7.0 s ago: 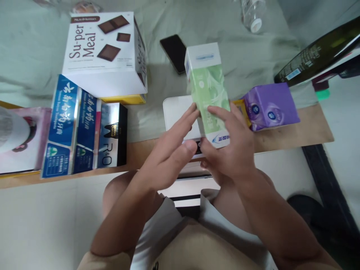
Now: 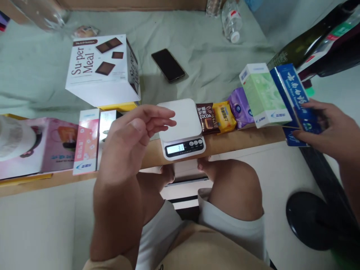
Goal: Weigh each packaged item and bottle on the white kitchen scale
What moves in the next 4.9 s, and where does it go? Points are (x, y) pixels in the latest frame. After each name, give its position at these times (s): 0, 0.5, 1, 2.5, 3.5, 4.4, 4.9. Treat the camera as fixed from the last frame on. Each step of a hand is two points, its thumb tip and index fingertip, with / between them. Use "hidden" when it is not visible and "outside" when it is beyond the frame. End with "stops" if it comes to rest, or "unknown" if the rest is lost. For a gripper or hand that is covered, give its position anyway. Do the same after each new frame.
blue toothpaste box: (295, 101) (278, 129) (274, 131) stops
black and white R&O toothpaste box: (109, 124) (109, 124) (109, 124) (164, 112) (177, 117) (252, 103) (288, 96)
left hand: (149, 112)/(169, 115) (132, 117)/(135, 126) (90, 128)/(97, 130) (160, 123)/(182, 124) (158, 121)/(162, 115) (215, 126)/(216, 116) unknown
right hand: (278, 128)/(296, 105) (278, 109)/(276, 101) (135, 162)/(127, 150) (169, 139)/(168, 120) (188, 127)/(185, 111) unknown

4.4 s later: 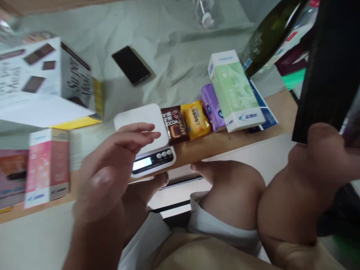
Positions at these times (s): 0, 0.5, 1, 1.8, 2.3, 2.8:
black and white R&O toothpaste box: (221, 106) (268, 91) hidden hidden hidden hidden
pink and white toothpaste box: (47, 167) (47, 167) (47, 167) (80, 162) (88, 145) (124, 142)

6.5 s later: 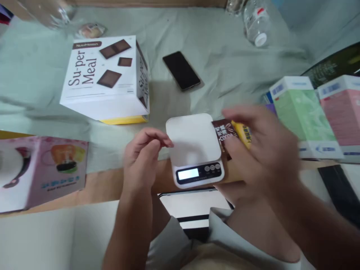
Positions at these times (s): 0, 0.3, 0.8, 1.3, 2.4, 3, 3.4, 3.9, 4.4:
white Super Meal box: (107, 76) (107, 76) (107, 76) (107, 76) (104, 79) (194, 138) (201, 130) stops
left hand: (161, 135)/(164, 140) (129, 144)/(136, 151) (128, 148)/(132, 152) (115, 142)/(117, 143) (76, 118)/(82, 105) (144, 191)/(166, 164) (140, 151)/(154, 147) (138, 139)/(148, 151) (134, 142)/(152, 145)
right hand: (212, 122)/(203, 106) (175, 82)/(183, 65) (176, 84)/(183, 62) (147, 125)/(157, 98) unknown

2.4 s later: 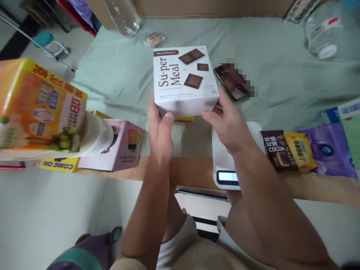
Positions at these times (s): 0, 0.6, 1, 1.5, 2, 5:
white Super Meal box: (184, 79) (242, 136) outside stops
yellow cream puff snack box: (184, 119) (184, 119) (184, 119) (184, 119) (184, 119) (192, 94)
left hand: (171, 108)/(168, 98) (227, 174)/(230, 158) (212, 142)/(212, 141) (198, 132)/(203, 144) (198, 134)/(207, 139) (217, 110)/(198, 99)

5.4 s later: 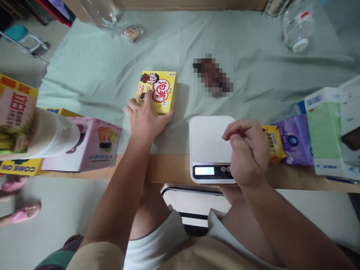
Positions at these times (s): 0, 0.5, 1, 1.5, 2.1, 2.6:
yellow cream puff snack box: (156, 92) (199, 105) (218, 128) (220, 129) (218, 129) (205, 102)
left hand: (177, 115)/(158, 96) (225, 144)/(193, 106) (191, 115)/(185, 128) (182, 110)/(182, 122) (191, 117)/(191, 119) (188, 95)/(187, 98)
right hand: (231, 135)/(224, 137) (221, 125)/(221, 110) (238, 148)/(240, 124) (258, 148)/(254, 131) (245, 146)/(240, 127) (228, 172)/(234, 148)

